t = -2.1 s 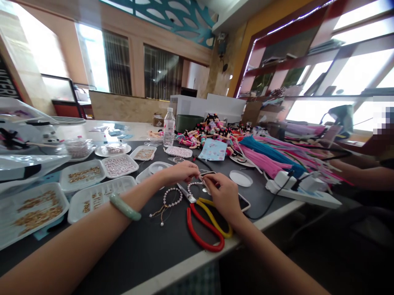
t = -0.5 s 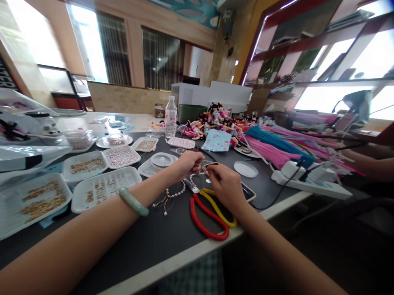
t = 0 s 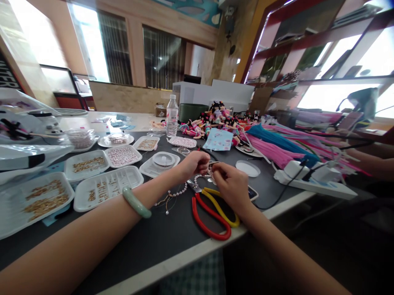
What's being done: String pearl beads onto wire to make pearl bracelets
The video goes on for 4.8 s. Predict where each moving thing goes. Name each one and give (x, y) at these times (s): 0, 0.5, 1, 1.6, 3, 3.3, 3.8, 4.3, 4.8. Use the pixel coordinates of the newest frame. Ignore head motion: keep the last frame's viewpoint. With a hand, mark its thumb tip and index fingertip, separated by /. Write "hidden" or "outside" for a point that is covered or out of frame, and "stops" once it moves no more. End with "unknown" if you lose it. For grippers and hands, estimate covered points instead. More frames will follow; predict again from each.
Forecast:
left hand: (209, 161)/(203, 162) (210, 161)/(207, 163) (213, 166)/(211, 165) (215, 171)/(214, 161) (207, 163)/(205, 158) (208, 164)/(205, 159) (207, 164)/(206, 160) (205, 164)/(208, 162) (205, 166)/(209, 166)
right hand: (216, 170)/(210, 171) (214, 170)/(211, 170) (214, 169)/(212, 175) (216, 171)/(218, 183) (214, 169)/(209, 176) (216, 168)/(212, 176) (219, 166)/(216, 171) stops

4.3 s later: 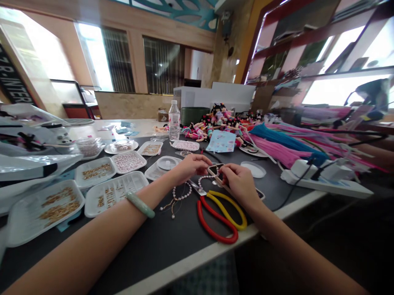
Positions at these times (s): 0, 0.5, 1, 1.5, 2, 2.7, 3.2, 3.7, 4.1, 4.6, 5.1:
pearl bracelet with gold clasp: (207, 182) (208, 180) (209, 180) (208, 178) (212, 180) (218, 181) hidden hidden hidden hidden hidden
left hand: (208, 167)/(212, 165) (209, 170)/(213, 169) (207, 172)/(213, 171) (214, 165)/(217, 169) (221, 169)/(221, 170) (218, 172)/(219, 175) (220, 173)/(217, 179) (219, 173)/(218, 178) (217, 171)/(217, 177) (215, 171)/(216, 177) (214, 167)/(215, 174)
right hand: (224, 169)/(219, 174) (224, 169)/(220, 174) (224, 167)/(220, 172) (225, 167)/(221, 172) (223, 167)/(221, 175) (224, 174)/(228, 185) (224, 174)/(234, 186) (222, 173)/(234, 183) (222, 173)/(234, 183) (221, 177)/(223, 185) (218, 177)/(221, 183)

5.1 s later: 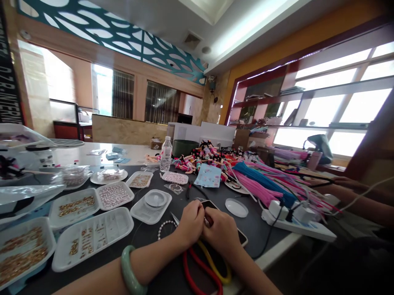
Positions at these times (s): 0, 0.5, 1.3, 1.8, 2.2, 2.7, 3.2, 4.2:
left hand: (201, 207)/(202, 215) (200, 201)/(201, 208) (199, 201)/(200, 208) (198, 201)/(200, 209) (201, 203)/(201, 213) (204, 209)/(201, 210) (203, 210)/(203, 204) (204, 212)/(203, 207)
right hand: (204, 218)/(207, 224) (211, 208)/(217, 221) (212, 208)/(217, 220) (210, 208)/(216, 220) (207, 208)/(214, 221) (210, 210)/(217, 223) (209, 210)/(217, 222) (208, 212)/(211, 224)

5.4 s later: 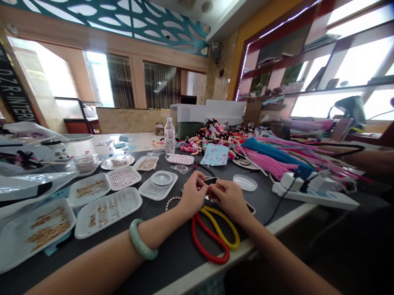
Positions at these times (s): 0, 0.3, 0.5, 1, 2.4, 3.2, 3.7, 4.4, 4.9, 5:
right hand: (212, 185)/(215, 197) (212, 185)/(217, 197) (214, 185)/(216, 195) (213, 184)/(211, 190) (212, 184)/(208, 187) (210, 183)/(213, 193) (211, 183)/(218, 195) (212, 180)/(215, 193) (216, 177)/(221, 188) (215, 177)/(221, 187)

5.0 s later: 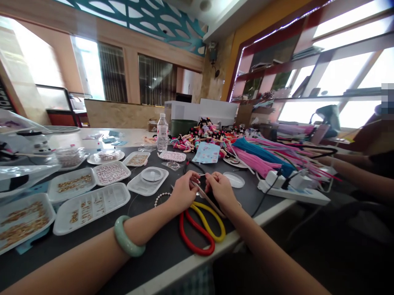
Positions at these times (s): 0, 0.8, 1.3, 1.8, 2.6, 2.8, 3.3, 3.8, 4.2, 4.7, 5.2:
left hand: (196, 189)/(200, 180) (197, 190)/(199, 180) (198, 192)/(204, 182) (197, 192)/(204, 182) (199, 194)/(203, 182) (199, 192)/(202, 181) (200, 182)/(199, 180) (199, 184)/(200, 180) (200, 185)/(198, 179) (203, 186)/(200, 180) (203, 189)/(202, 183)
right hand: (205, 174)/(210, 183) (205, 178)/(210, 182) (206, 178)/(213, 183) (204, 178)/(211, 183) (203, 178)/(210, 184) (202, 178)/(208, 184) (203, 177)/(207, 184) (203, 178)/(207, 184) (202, 180)/(206, 182) (208, 180)/(215, 183) (211, 182)/(213, 183)

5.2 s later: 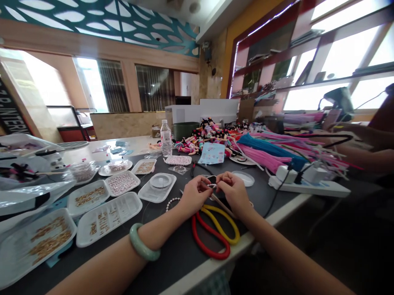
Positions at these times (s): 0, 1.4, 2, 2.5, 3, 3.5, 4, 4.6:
left hand: (213, 193)/(212, 186) (213, 193)/(211, 186) (213, 193)/(211, 186) (212, 194)/(211, 186) (212, 194)/(212, 187) (211, 190)/(211, 187) (208, 189)/(206, 183) (212, 187)/(205, 179)
right hand: (221, 185)/(223, 186) (220, 184)/(226, 186) (219, 185)/(226, 187) (218, 186)/(222, 187) (218, 185)/(223, 187) (217, 186)/(220, 187) (212, 186)/(216, 187) (217, 185)/(221, 187)

